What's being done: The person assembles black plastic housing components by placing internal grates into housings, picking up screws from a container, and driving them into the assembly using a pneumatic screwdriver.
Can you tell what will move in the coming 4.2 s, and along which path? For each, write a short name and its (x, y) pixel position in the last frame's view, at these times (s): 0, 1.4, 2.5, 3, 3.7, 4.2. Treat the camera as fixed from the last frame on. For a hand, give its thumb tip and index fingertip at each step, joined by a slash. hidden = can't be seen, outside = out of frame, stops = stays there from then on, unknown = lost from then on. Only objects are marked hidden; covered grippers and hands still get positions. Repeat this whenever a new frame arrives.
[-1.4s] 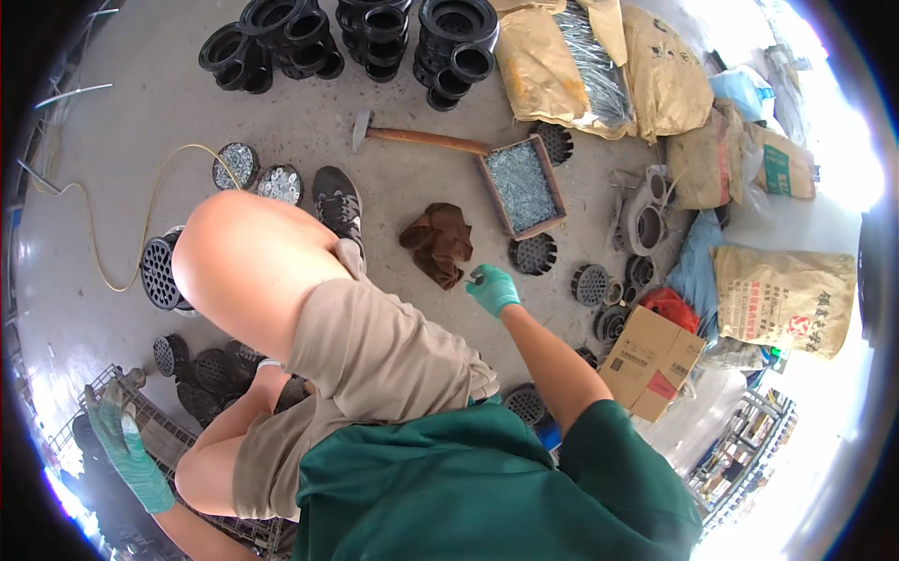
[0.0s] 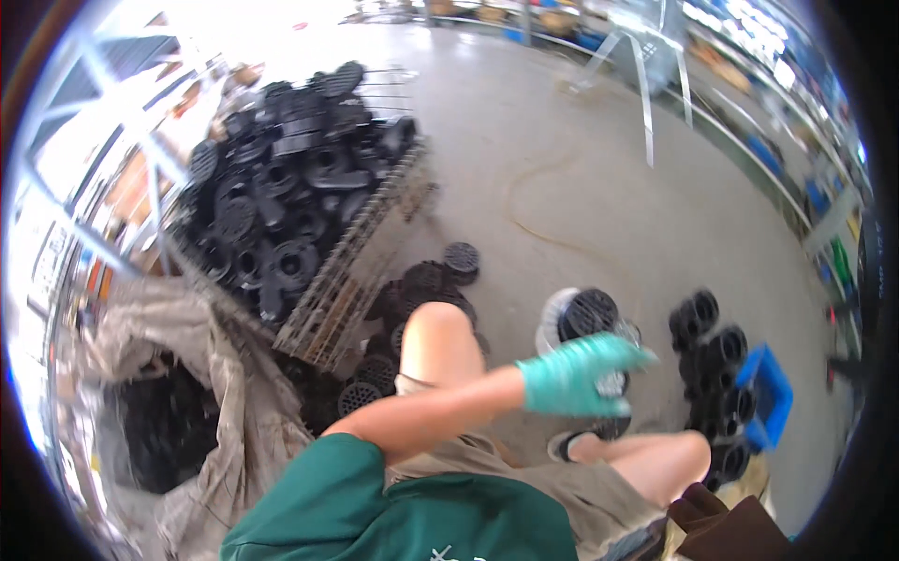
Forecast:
brown cloth: (730, 530) (220, 294) (245, 296) stops
left hand: (620, 401)/(654, 355) (195, 305)/(177, 281) (567, 346)/(580, 285) (573, 351)/(581, 291) (574, 338)/(586, 283) (584, 336)/(599, 311)
right hand: (670, 434)/(674, 407) (495, 238)/(483, 207) (617, 357)/(624, 336) (596, 350)/(614, 328) (614, 343)/(624, 334) (623, 364)/(629, 351)

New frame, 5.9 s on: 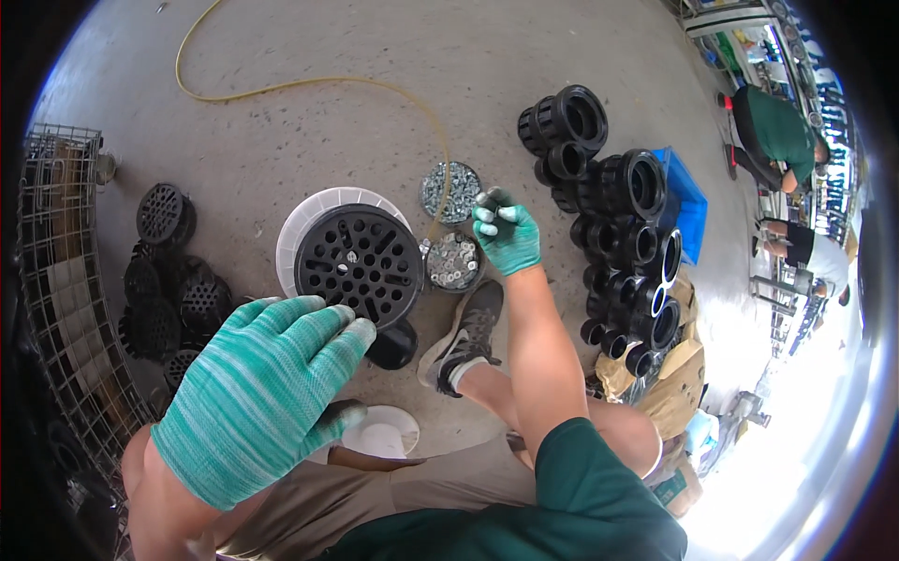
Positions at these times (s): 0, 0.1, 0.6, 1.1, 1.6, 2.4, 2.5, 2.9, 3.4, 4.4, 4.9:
small metal washers and nuts: hidden hidden hidden hidden hidden hidden hidden (484, 264) (483, 393) (470, 415) (450, 415)
left hand: (354, 409)/(362, 330) (354, 412)/(361, 332) (358, 423)/(362, 338) (362, 423)/(364, 338) (365, 427)/(366, 343) (368, 426)/(374, 345) (370, 428)/(378, 348) (414, 439)/(419, 370) (489, 416)/(488, 367) (457, 427)/(464, 388) (436, 423)/(459, 397)
right hand: (509, 204)/(501, 191) (500, 202)/(487, 193) (450, 249)/(457, 247) (442, 254)/(453, 247) (445, 271)/(454, 262) (442, 264)/(448, 255) (448, 262)/(454, 256) (485, 261)/(485, 265) (506, 398)/(497, 384) (488, 421)/(474, 408) (474, 427)/(456, 405)

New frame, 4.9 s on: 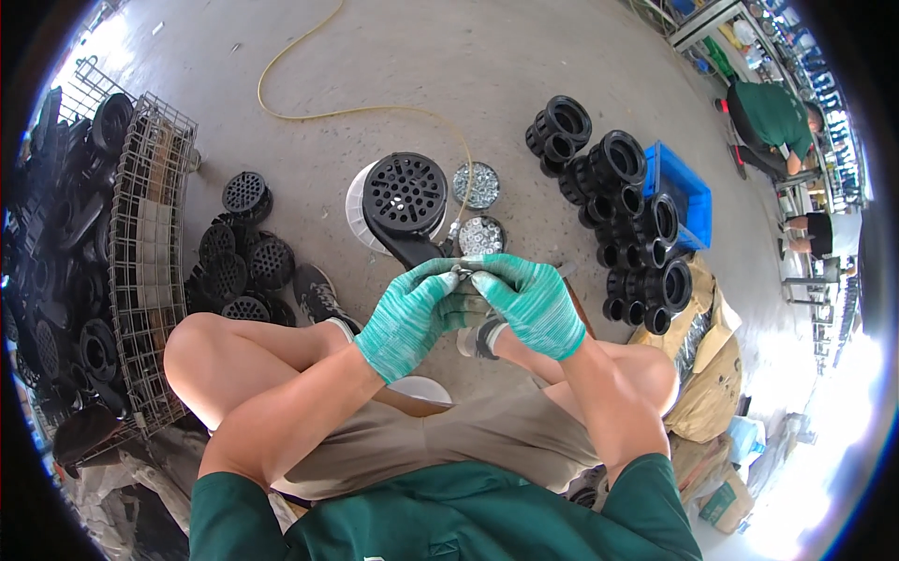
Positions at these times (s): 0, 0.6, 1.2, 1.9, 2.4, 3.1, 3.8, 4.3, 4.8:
small metal washers and nuts: (462, 271) (462, 277) (461, 274) (472, 283) (449, 278) (240, 86) (232, 109) (229, 120) (256, 131)
left hand: (451, 270)/(471, 264) (449, 268)/(463, 267) (451, 267)/(460, 266) (458, 285)/(466, 270) (447, 270)/(466, 269) (235, 101)/(285, 86) (268, 171)/(300, 158) (217, 135)/(255, 119) (257, 132)/(277, 129)
right hand: (481, 279)/(468, 265) (505, 270)/(488, 247) (496, 270)/(483, 265) (485, 284)/(478, 268) (473, 282)/(459, 288) (490, 290)/(494, 284) (490, 303)/(498, 300) (487, 303)/(497, 301) (480, 262)/(485, 266)

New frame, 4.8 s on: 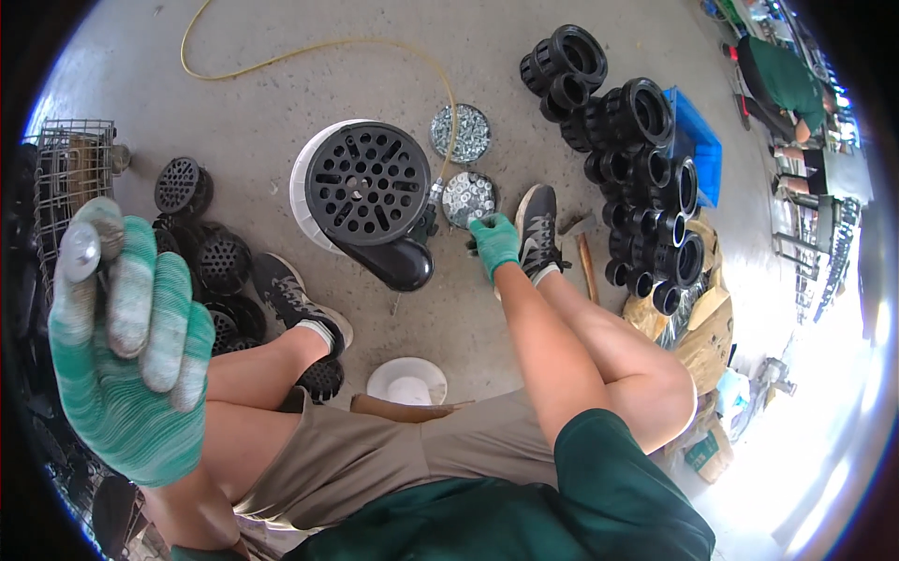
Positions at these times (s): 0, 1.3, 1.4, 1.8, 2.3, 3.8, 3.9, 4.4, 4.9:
pneumatic screwdriver: (427, 223) hidden hidden (684, 64) (618, 39) (452, 34) (434, 39) (354, 56) (367, 43)
small metal washers and nuts: (81, 251) (283, 216) (276, 216) (297, 191) (292, 165) (357, 140) (358, 138) hidden hidden
left hand: (86, 248)/(113, 220) (257, 212)/(284, 222) (268, 211)/(288, 219) (287, 177)/(311, 199) (289, 160)/(310, 166) (363, 152)/(344, 140) (365, 156)/(344, 139) (376, 167)/(350, 149) (379, 167)/(353, 146)

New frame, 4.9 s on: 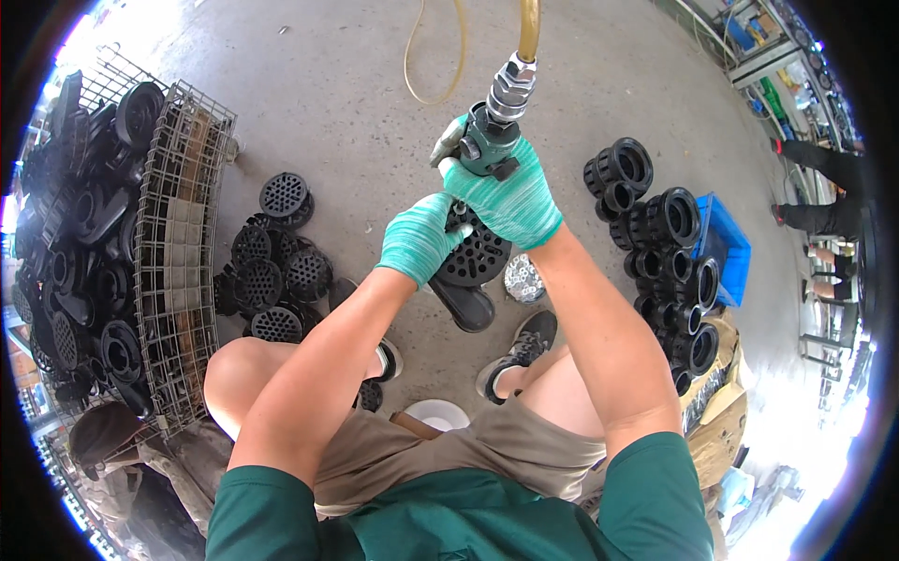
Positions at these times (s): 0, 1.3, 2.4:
pneumatic screwdriver: (486, 146) (676, 201) (579, 199)
left hand: (466, 232)/(449, 211) (454, 236)/(473, 231) (477, 264)/(492, 225)
right hand: (446, 170)/(445, 145) (673, 172)/(669, 152) (533, 212)/(544, 178)

